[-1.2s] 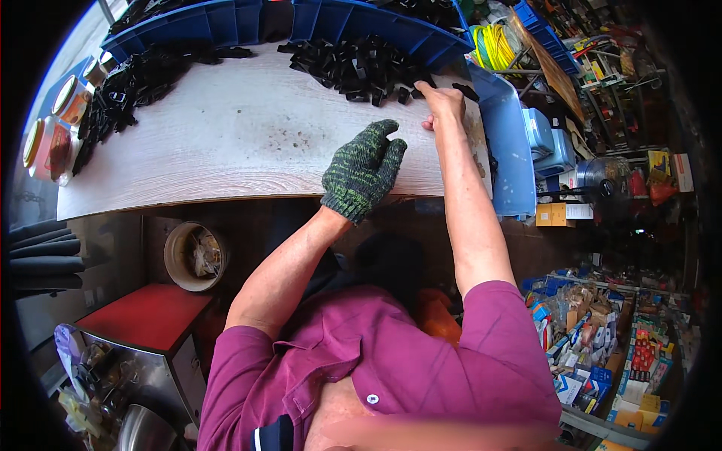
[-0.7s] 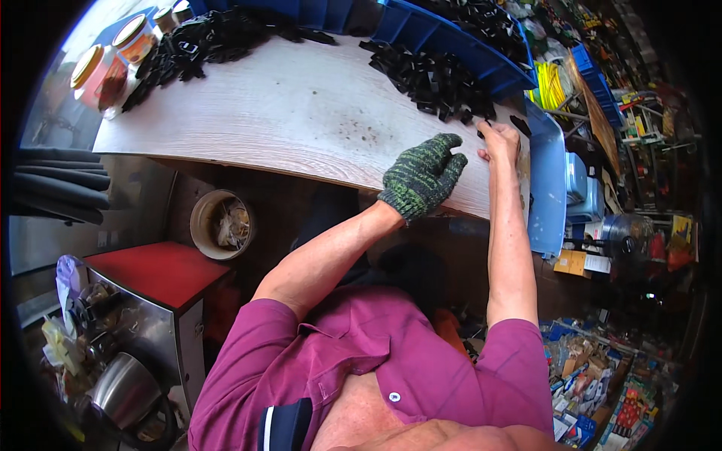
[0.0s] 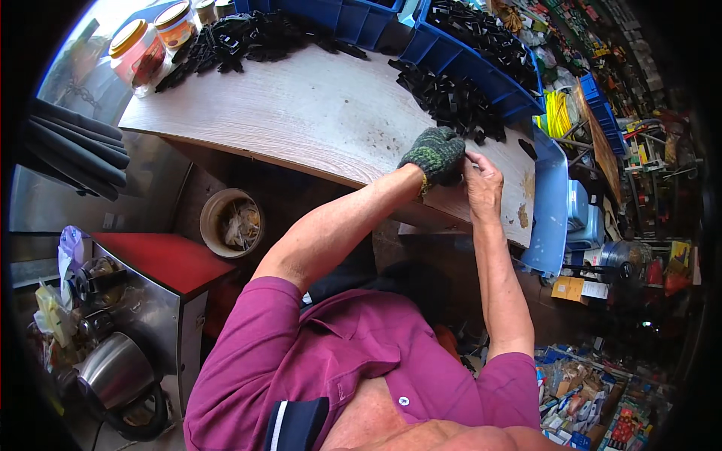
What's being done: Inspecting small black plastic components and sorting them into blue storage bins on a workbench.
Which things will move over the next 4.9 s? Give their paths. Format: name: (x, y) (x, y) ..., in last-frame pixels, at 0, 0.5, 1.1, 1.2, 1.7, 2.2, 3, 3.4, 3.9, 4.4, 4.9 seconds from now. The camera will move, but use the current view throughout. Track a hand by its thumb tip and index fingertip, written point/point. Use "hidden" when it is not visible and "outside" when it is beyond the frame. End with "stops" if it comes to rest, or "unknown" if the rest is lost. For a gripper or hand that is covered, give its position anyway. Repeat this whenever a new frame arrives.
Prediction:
small black plastic clip: (465, 158) (476, 168) (475, 164) (475, 164) (480, 168) (476, 170) (474, 172) (478, 181) hidden hidden hidden
flat black plastic strip: (352, 51) (359, 59) (369, 70) (369, 68) (436, 143) (464, 166) (462, 174) (474, 187) hidden hidden hidden
left hand: (466, 153)/(461, 158) (384, 66)/(369, 52) (355, 70)/(354, 63) (355, 71)/(350, 65) (430, 142)/(425, 135) (455, 158)/(453, 159) (452, 161)/(457, 155) (473, 178)/(477, 159) (476, 187)/(476, 173) (481, 194)/(481, 177) (482, 196)/(482, 179)
right hand: (466, 159)/(463, 155) (488, 163)/(475, 176) (486, 163)/(475, 174) (486, 163)/(475, 173) (493, 168)/(476, 176) (489, 170)/(476, 176) (484, 171)/(476, 187) (488, 175)/(481, 189) (556, 180)/(551, 186) (522, 151)/(528, 156) (521, 145)/(518, 157)

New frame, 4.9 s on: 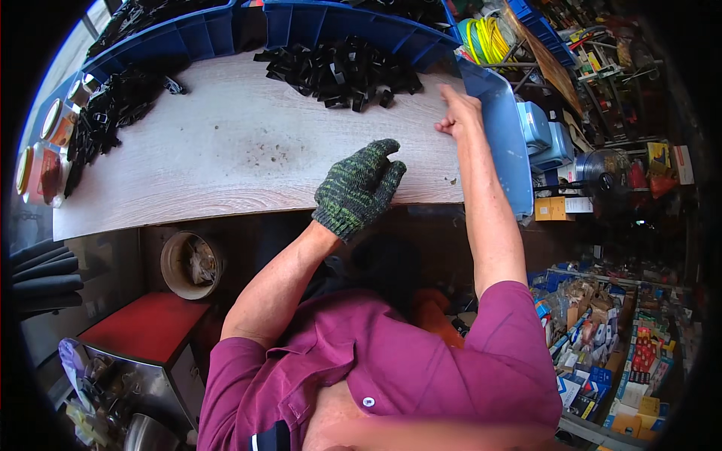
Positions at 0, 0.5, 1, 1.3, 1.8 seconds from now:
small black plastic clip: hidden (408, 92) (408, 92) (415, 95) (380, 124)
left hand: (399, 168)/(394, 146) (402, 168)/(397, 146) (400, 167)/(394, 144) (398, 154)/(387, 132) (379, 139)/(369, 136)
right hand: (442, 84)/(444, 97) (422, 83)/(422, 88) (411, 87)/(413, 95) (419, 94)/(418, 100) (388, 125)/(383, 131)

